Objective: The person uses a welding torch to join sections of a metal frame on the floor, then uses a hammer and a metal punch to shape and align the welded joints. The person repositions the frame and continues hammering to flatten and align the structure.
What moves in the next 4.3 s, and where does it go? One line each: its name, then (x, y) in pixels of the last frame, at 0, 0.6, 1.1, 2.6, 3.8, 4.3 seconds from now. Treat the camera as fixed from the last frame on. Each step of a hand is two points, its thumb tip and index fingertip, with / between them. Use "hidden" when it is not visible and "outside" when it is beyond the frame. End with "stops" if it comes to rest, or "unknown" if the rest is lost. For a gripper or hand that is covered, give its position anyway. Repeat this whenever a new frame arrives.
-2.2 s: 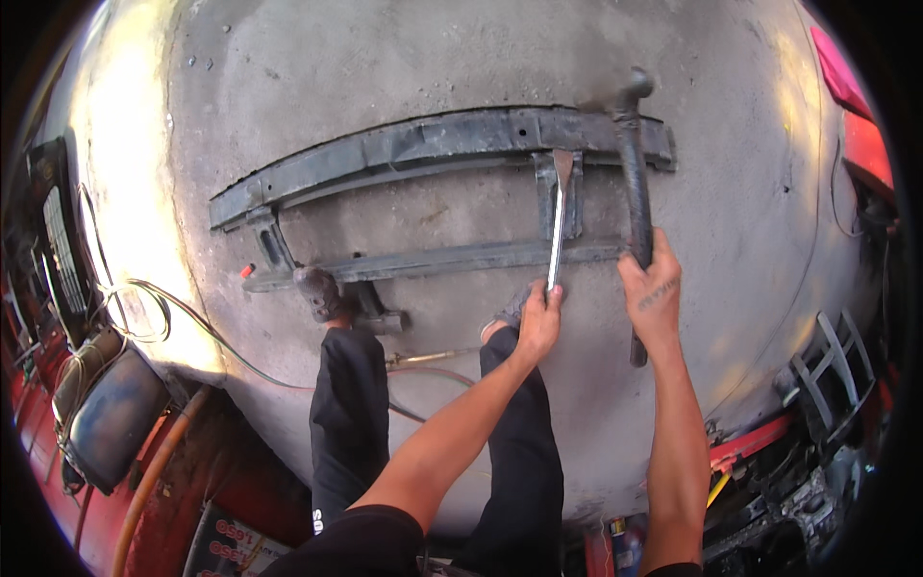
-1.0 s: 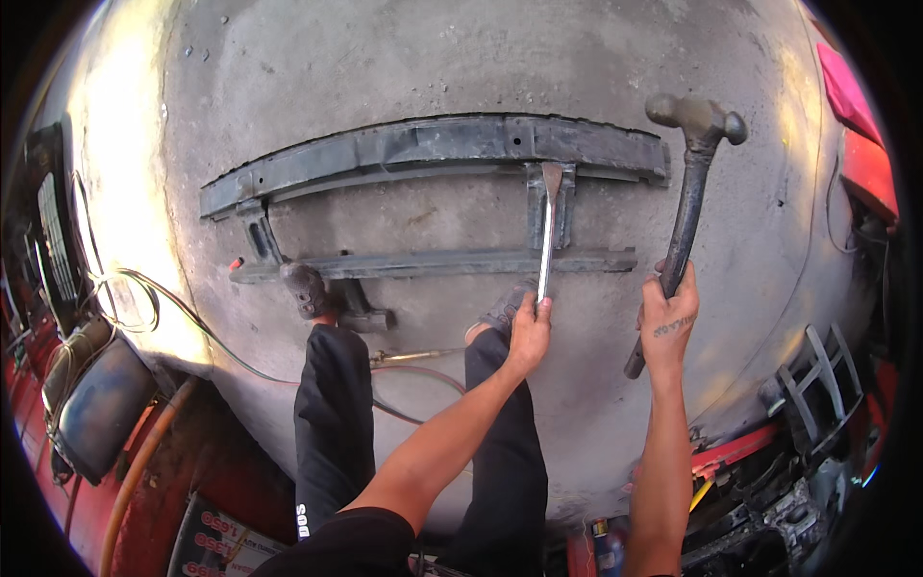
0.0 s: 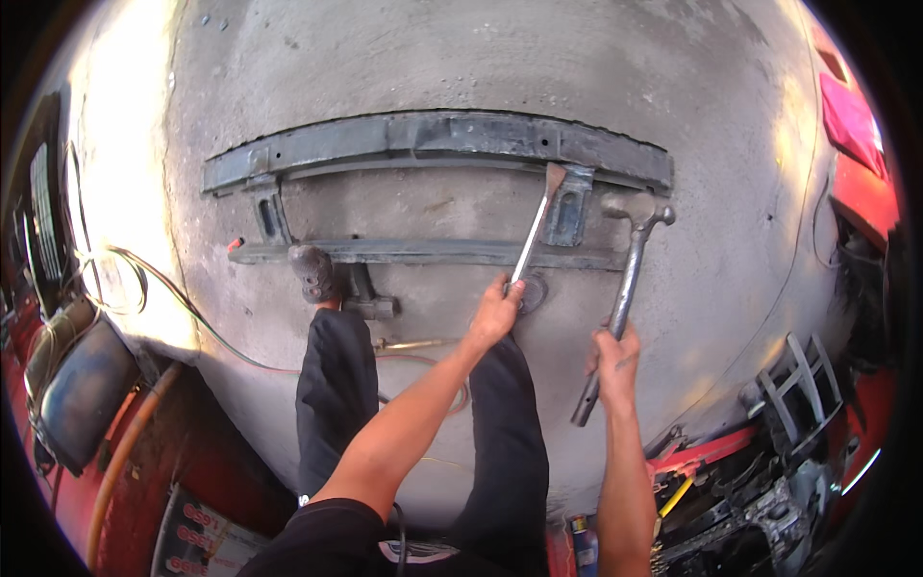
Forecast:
ball-peen hammer: (629, 286) (512, 377) (548, 386) (559, 365) (560, 263) (621, 214)
long steel chisel: (532, 235) (473, 312) (522, 401) (535, 377) (537, 264) (594, 210)
curved metal bumper frame: (433, 141) (433, 141) (433, 141) (485, 84) (478, 72) (485, 70)
left hand: (525, 285)/(513, 280) (458, 371)/(446, 369) (493, 399)/(485, 378) (431, 70)/(425, 49) outside outside
right hand: (602, 335)/(604, 328) (492, 395)/(486, 391) (534, 391)/(528, 385) (546, 372)/(540, 367) (531, 284)/(526, 282) (590, 235)/(584, 235)

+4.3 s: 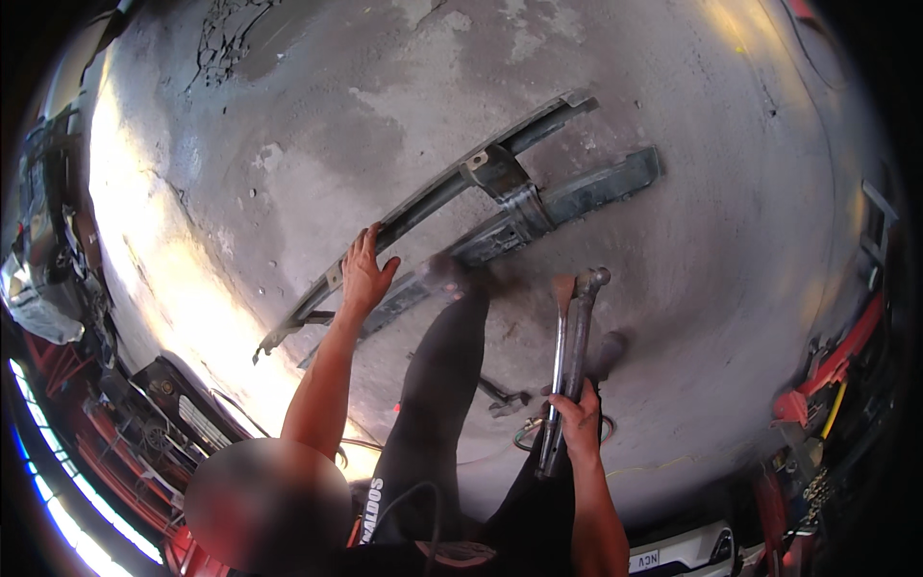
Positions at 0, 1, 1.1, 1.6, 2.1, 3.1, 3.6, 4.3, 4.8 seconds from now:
ball-peen hammer: (580, 353) (525, 315) (527, 311) (550, 312) (559, 244) (574, 240) (557, 231) (488, 156) (486, 153)
long steel chisel: (558, 368) (509, 325) (512, 324) (533, 323) (549, 263) (508, 257) (490, 229) (457, 180) (447, 189)
curved metal bumper frame: (461, 245) (444, 263) (455, 259) (458, 268) (439, 281) (458, 272) stops
left hand: (394, 254)/(375, 223) (401, 218)/(380, 185) (405, 220)/(382, 186) (403, 220)/(383, 187) (409, 212)/(385, 190) (514, 260)/(518, 252) (467, 218)/(484, 209) (457, 173)/(464, 187) (453, 176)/(461, 192)
right hand: (555, 395)/(559, 385) (511, 350)/(515, 334) (511, 351)/(517, 334) (537, 361)/(543, 343) (564, 290)/(564, 277) (583, 289)/(587, 268) (573, 296)/(582, 272) (517, 241)/(536, 240) (516, 244)/(537, 240)

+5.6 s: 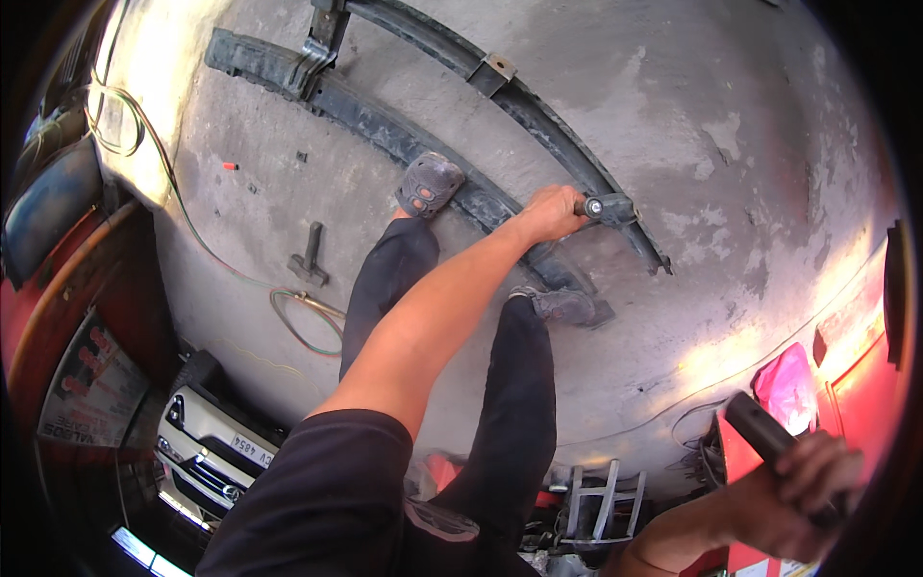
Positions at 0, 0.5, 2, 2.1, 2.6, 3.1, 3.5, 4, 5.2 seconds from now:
ball-peen hammer: (779, 447) (673, 353) (629, 370) (653, 373) (641, 360) (619, 405) (599, 398) (610, 395) (607, 381)
long steel chisel: (584, 208) (543, 182) (605, 269) (607, 268) (615, 271) (645, 251) (609, 259) (632, 249) (598, 290)
left hand: (583, 218)/(570, 216) (576, 194)/(554, 206) (606, 278)/(600, 273) (606, 275)/(601, 269) (610, 281)/(608, 272) (652, 275)/(634, 265) (617, 276)/(603, 266) (646, 273)/(625, 263) (594, 294)/(603, 287)
right hand: (801, 488)/(808, 450) (620, 396)/(616, 405) (605, 402)/(600, 409) (624, 412)/(617, 417) (625, 407)/(624, 409) (584, 428)/(574, 435) (569, 426)/(560, 434) (576, 426)/(570, 431) (570, 416)/(567, 427)

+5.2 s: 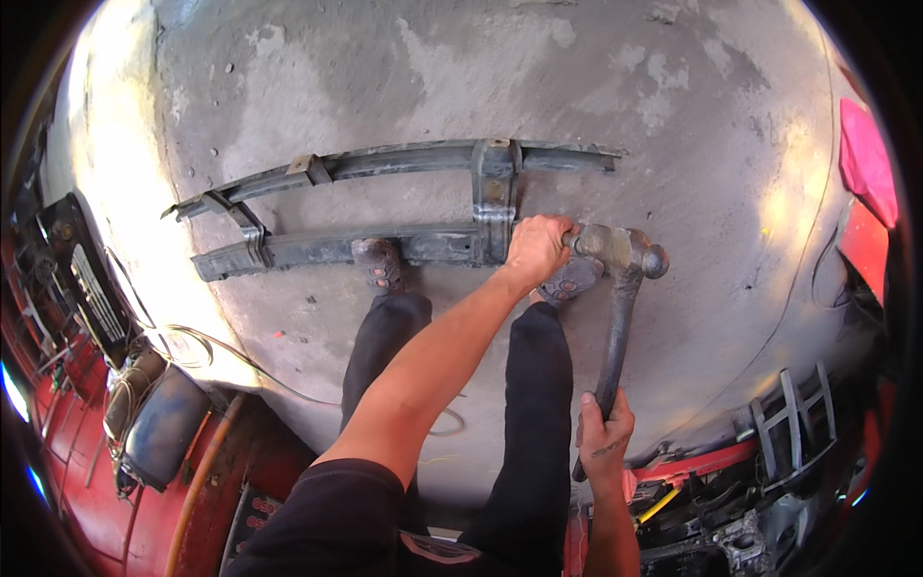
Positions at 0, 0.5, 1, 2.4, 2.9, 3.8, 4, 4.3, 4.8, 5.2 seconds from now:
ball-peen hammer: (619, 332) (777, 476) (671, 351) (383, 351) (431, 363) (271, 297) (249, 268) (235, 261) (95, 301) (230, 221)
long steel chisel: (567, 238) (572, 221) (489, 233) (204, 334) (210, 269) (241, 205) (249, 212) (251, 209) (258, 201) (243, 215)
left hand: (565, 245)/(571, 231) (566, 230)/(563, 222) (526, 222)/(521, 237) (200, 320)/(211, 320) (218, 255)/(225, 260) (248, 206)/(247, 214) (254, 213)/(254, 219) (255, 210)/(257, 213) (258, 209)/(260, 214) (240, 215)/(244, 219)
right hand: (589, 397)/(594, 411) (701, 426)/(691, 430) (628, 405)/(627, 414) (376, 393)/(390, 406) (412, 406)/(421, 422) (263, 350)/(271, 360) (242, 334)/(251, 339) (236, 312)/(247, 315) (40, 319)/(64, 331) (239, 300)/(250, 311)

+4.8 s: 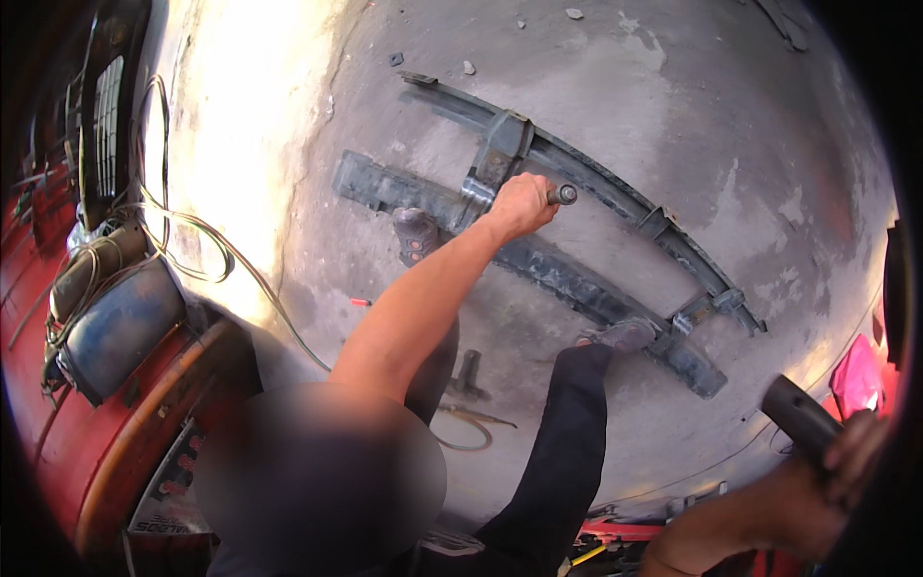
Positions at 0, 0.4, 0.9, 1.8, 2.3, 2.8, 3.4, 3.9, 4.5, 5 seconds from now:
ball-peen hammer: (808, 421) (731, 319) (621, 349) (557, 224) (513, 190) (543, 208) (584, 233) (543, 227) (501, 73) (552, 257)
long steel chisel: (557, 195) (552, 205) (452, 139) (456, 130) (479, 134) (485, 132) (431, 125) (459, 116) (469, 124) (422, 170)
left hand: (555, 205)/(543, 207) (553, 205)/(543, 208) (471, 145)/(460, 153) (473, 143)/(462, 153) (486, 149)/(477, 150) (483, 148)/(474, 154) (451, 128)/(446, 146) (471, 126)/(462, 140) (479, 140)/(476, 148) (440, 159)/(432, 168)

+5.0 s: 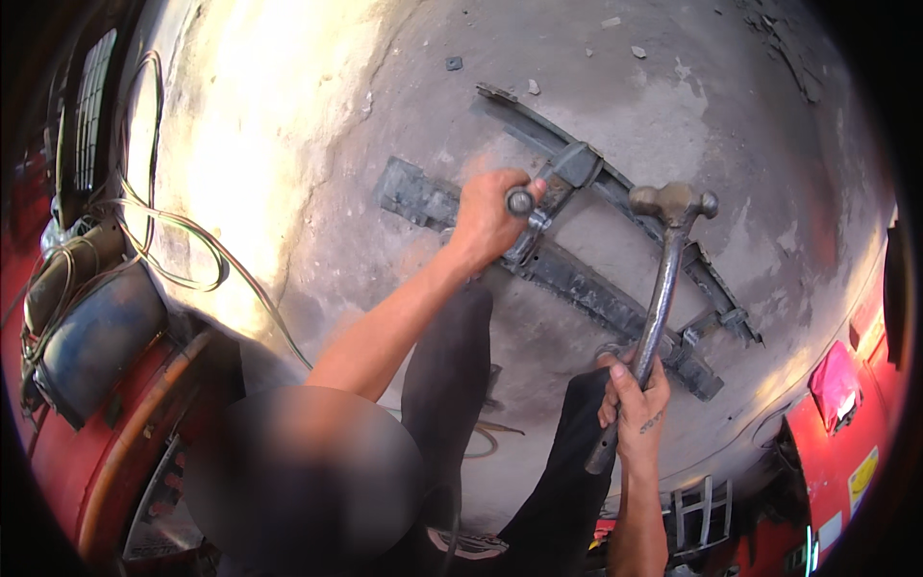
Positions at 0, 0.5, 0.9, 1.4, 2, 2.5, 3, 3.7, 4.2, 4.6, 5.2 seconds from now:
ball-peen hammer: (659, 306) (605, 416) (555, 404) (558, 412) (559, 420) (551, 414) (538, 410) (556, 417) (537, 418) (538, 379) (551, 352)
long steel chisel: (521, 202) (574, 431) (537, 399) (548, 410) (546, 426) (541, 416) (530, 410) (539, 425) (527, 421) (525, 380) (537, 362)
curved metal bumper frame: (580, 284) (580, 284) (578, 283) (594, 313) (550, 297) (542, 297) (533, 295) (539, 265) (520, 233) (540, 235) (581, 225)
left hand: (546, 195)/(529, 200) (553, 489)/(598, 470) (653, 230)/(658, 200) (626, 341)/(637, 322) (524, 333)/(557, 320) (505, 332)/(537, 318) (485, 334)/(523, 310) (523, 346)/(550, 330) (540, 355)/(555, 341) (599, 382)/(598, 371) (617, 387)/(616, 376)
right hand: (619, 365)/(623, 367) (583, 431)/(575, 424) (538, 431)/(535, 419) (544, 422)/(545, 410) (549, 427)/(547, 419) (542, 422)/(540, 412) (532, 415)/(528, 409) (550, 417)/(548, 405) (540, 412)/(539, 403) (527, 413)/(533, 404) (535, 390)/(543, 373)

